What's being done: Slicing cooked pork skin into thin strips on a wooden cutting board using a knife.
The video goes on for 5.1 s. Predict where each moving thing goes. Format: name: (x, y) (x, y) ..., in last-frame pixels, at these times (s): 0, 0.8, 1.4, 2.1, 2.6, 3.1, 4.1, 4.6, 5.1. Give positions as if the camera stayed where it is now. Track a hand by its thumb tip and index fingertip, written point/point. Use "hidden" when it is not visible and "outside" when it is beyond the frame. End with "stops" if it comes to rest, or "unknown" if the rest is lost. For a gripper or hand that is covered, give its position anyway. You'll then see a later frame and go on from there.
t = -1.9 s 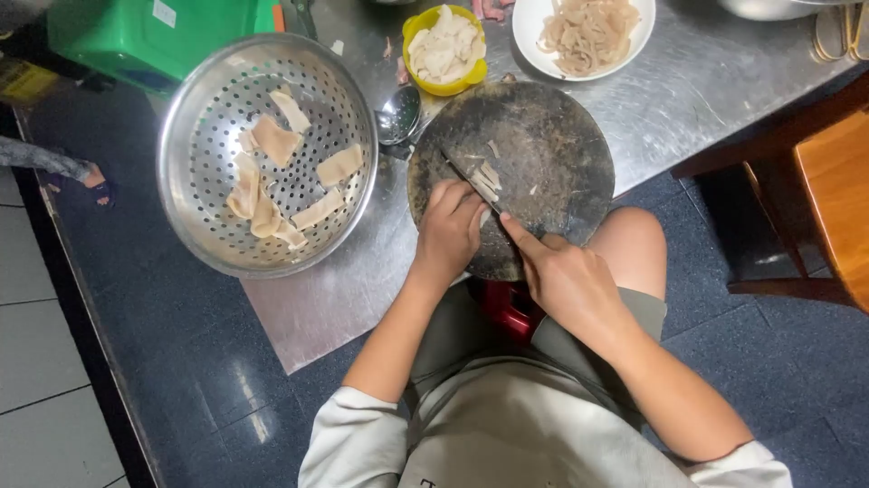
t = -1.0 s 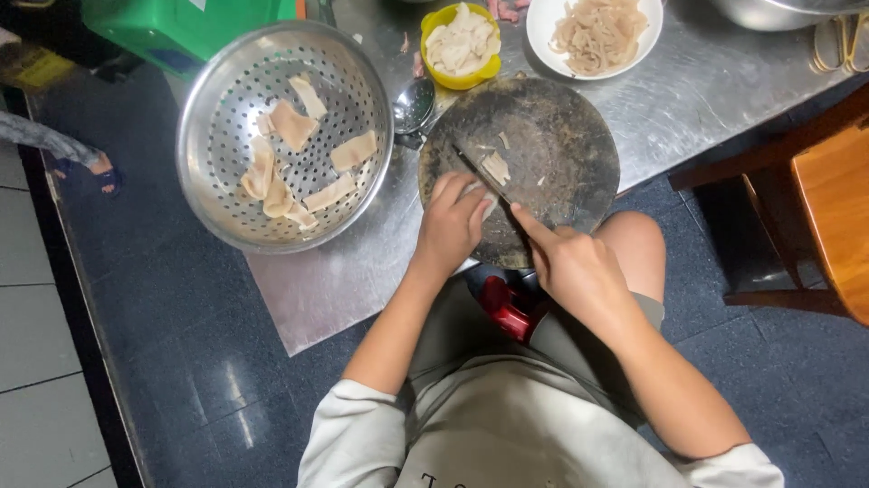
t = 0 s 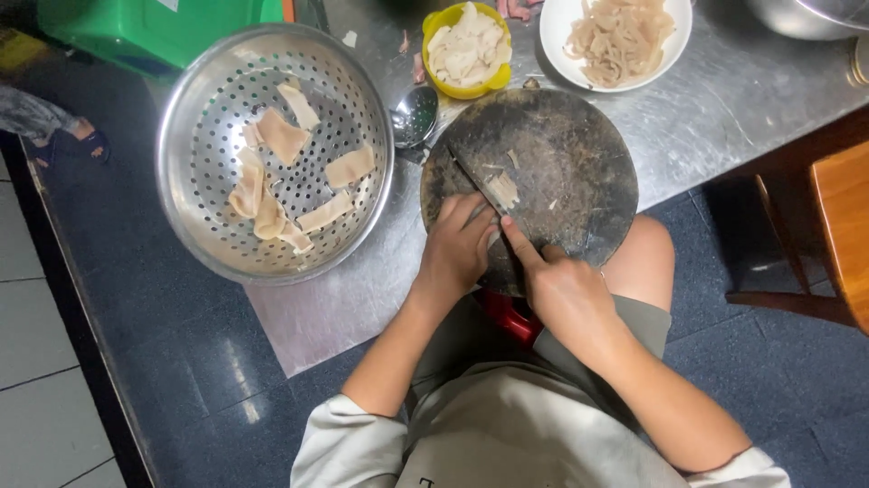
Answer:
kitchen knife with dark handle: (487, 197) (495, 215) (473, 190) (495, 220) (486, 207) (497, 230) (477, 202) (487, 224) (476, 205)
right hand: (540, 273)/(511, 225) (543, 284)/(514, 242) (529, 262)/(498, 219) (544, 293)/(517, 245) (540, 280)/(510, 232) (546, 299)/(520, 257) (524, 259)/(499, 218) (537, 289)/(511, 254) (533, 270)/(504, 232)

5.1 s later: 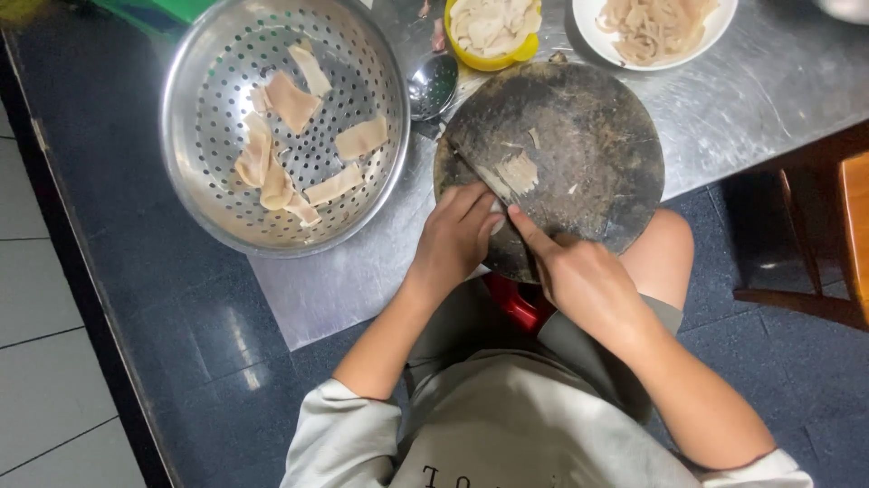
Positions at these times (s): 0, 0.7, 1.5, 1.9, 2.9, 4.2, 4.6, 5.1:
kitchen knife with dark handle: (490, 186) (533, 217) (491, 206) (488, 204) (502, 213) (529, 230) (497, 207) (493, 197)
piece of cooked pork skin: (494, 211) (493, 200) (491, 194) (488, 205) (493, 219) (483, 198) (486, 213) (482, 209)
left hand: (506, 213)/(494, 196) (504, 214)/(492, 194) (499, 216)/(491, 207) (485, 211)/(497, 201) (498, 215)/(492, 216) (498, 214)/(485, 202) stops
right hand: (544, 256)/(517, 215) (585, 293)/(563, 239) (558, 283)/(520, 228) (548, 291)/(516, 226) (558, 292)/(532, 238) (589, 305)/(563, 264) (552, 277)/(524, 238) (549, 277)/(523, 232)

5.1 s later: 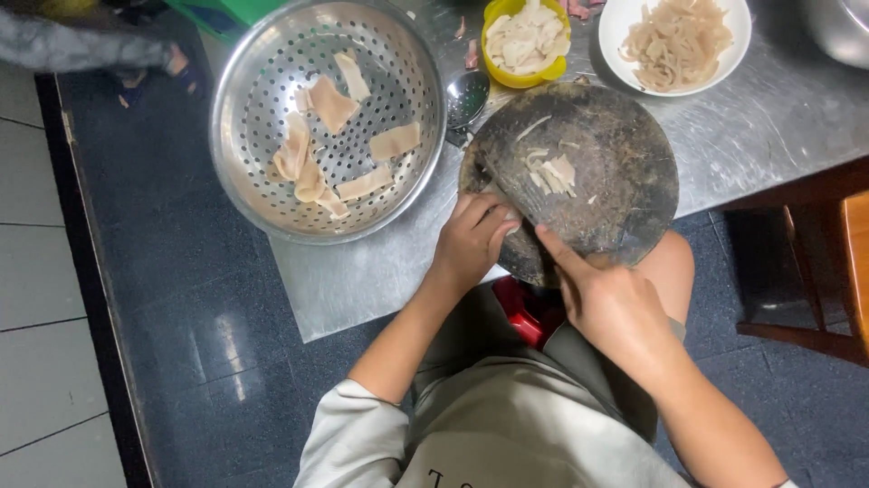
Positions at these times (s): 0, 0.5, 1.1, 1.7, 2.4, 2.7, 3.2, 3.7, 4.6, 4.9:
kitchen knife with dark handle: (516, 201) (511, 213) (500, 206) (502, 206) (513, 226) (504, 216) (493, 206) (518, 217) (496, 212) (492, 209)
left hand: (519, 219)/(509, 210) (515, 219)/(507, 213) (510, 218)/(504, 216) (510, 220)/(508, 218) (512, 230)/(508, 229) (516, 229)/(510, 221) (508, 225)/(507, 223) (517, 229)/(506, 219) (509, 227)/(506, 221) (497, 220)/(506, 222)
right hand: (565, 278)/(542, 235) (558, 282)/(534, 242) (550, 278)/(522, 232) (568, 284)/(532, 236) (557, 302)/(538, 249) (554, 290)/(527, 244) (543, 287)/(518, 236) (564, 286)/(541, 242) (555, 294)/(521, 234) (550, 293)/(513, 236)

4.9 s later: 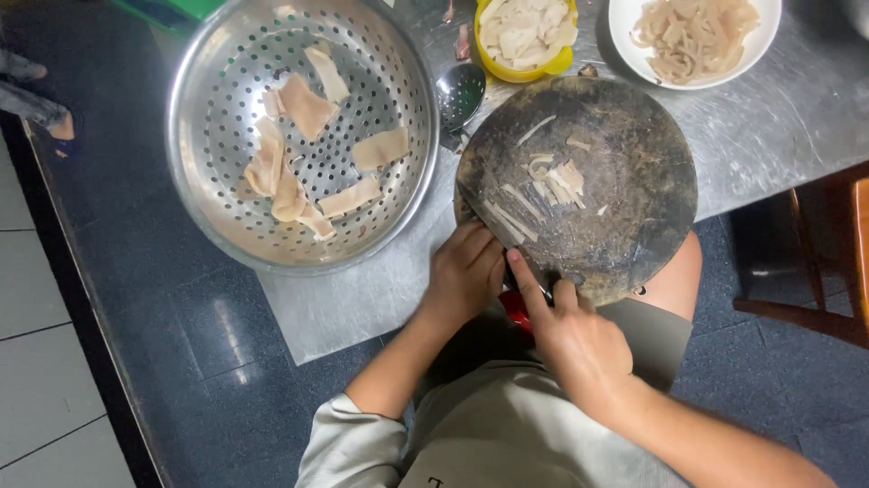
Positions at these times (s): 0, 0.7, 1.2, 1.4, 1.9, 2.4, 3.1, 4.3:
kitchen knife with dark handle: (492, 226) (492, 221) (529, 245) (548, 256) (503, 239) (556, 241) (529, 254) (512, 240)
piece of cooked pork skin: (498, 226) (491, 214) (501, 223) (497, 227) (495, 230) (503, 240) (519, 231) (507, 244)
left hand: (499, 247)/(508, 244) (498, 236)/(506, 235) (518, 245)/(503, 252) (502, 248)/(502, 248) (500, 251)/(502, 247) (465, 247)/(507, 232) (502, 252)/(512, 253) (506, 250)/(512, 251)
right hand: (557, 315)/(516, 258) (565, 305)/(513, 242) (615, 344)/(556, 266) (633, 374)/(585, 279) (570, 329)/(527, 257) (589, 327)/(575, 256) (588, 345)/(553, 277) (577, 326)/(539, 268)

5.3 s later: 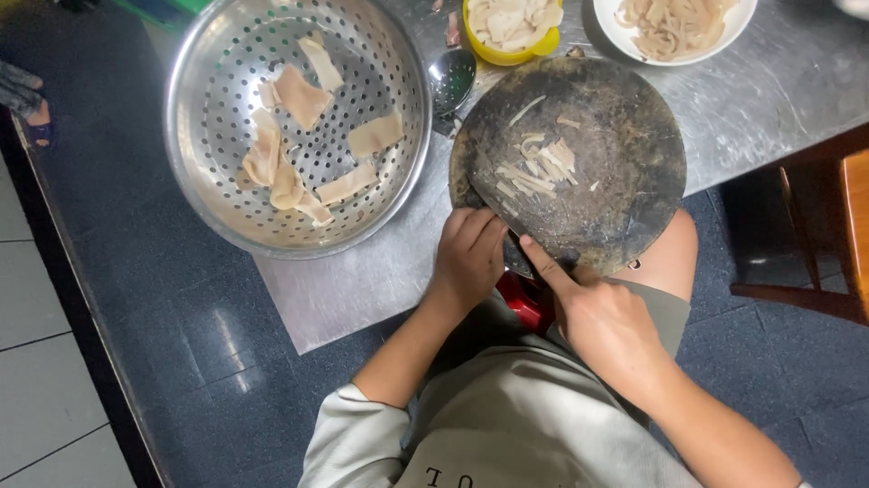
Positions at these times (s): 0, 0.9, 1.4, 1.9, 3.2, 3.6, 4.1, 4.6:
kitchen knife with dark handle: (504, 216) (500, 196) (503, 211) (529, 222) (548, 222) (547, 215) (595, 222) (565, 234)
left hand: (504, 225)/(503, 225) (501, 227)/(505, 221) (498, 232)/(505, 224) (499, 229)/(505, 222) (504, 189)/(527, 178) (517, 184)/(527, 189) (501, 218)/(508, 204) (509, 183)/(524, 184)
right hand: (572, 297)/(531, 243) (554, 268)/(523, 213) (566, 293)/(531, 241) (578, 292)/(556, 227) (583, 316)/(569, 244) (592, 303)/(569, 240) (628, 308)/(620, 240) (602, 311)/(587, 249)

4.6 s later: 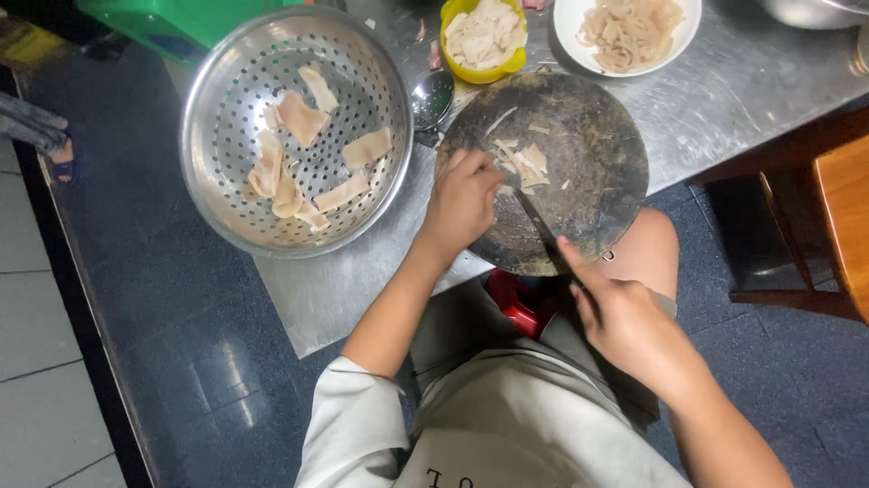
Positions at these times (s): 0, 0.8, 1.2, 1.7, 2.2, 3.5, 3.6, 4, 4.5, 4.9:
kitchen knife with dark handle: (539, 225) (542, 227) (570, 240) (573, 242) (579, 243) (532, 235) (529, 235) (557, 231) (532, 239) (530, 235)
piece of cooked pork skin: (482, 220) (478, 224) (478, 224) (502, 212) (527, 200) (524, 200) (523, 199) (513, 201) stops
left hand: (488, 184)/(503, 185) (497, 158)/(510, 155) (479, 170)/(499, 156) (487, 179)/(502, 171) (506, 199)/(531, 192) (502, 198)/(503, 204) (499, 201)/(500, 207) stops
right hand: (577, 295)/(560, 238) (578, 292)/(555, 241) (608, 321)/(597, 260) (611, 327)/(601, 264) (612, 324)/(604, 261) (564, 324)/(557, 255) (561, 329)/(556, 259) (584, 326)/(577, 251) (566, 325)/(556, 260) (580, 320)/(555, 253)

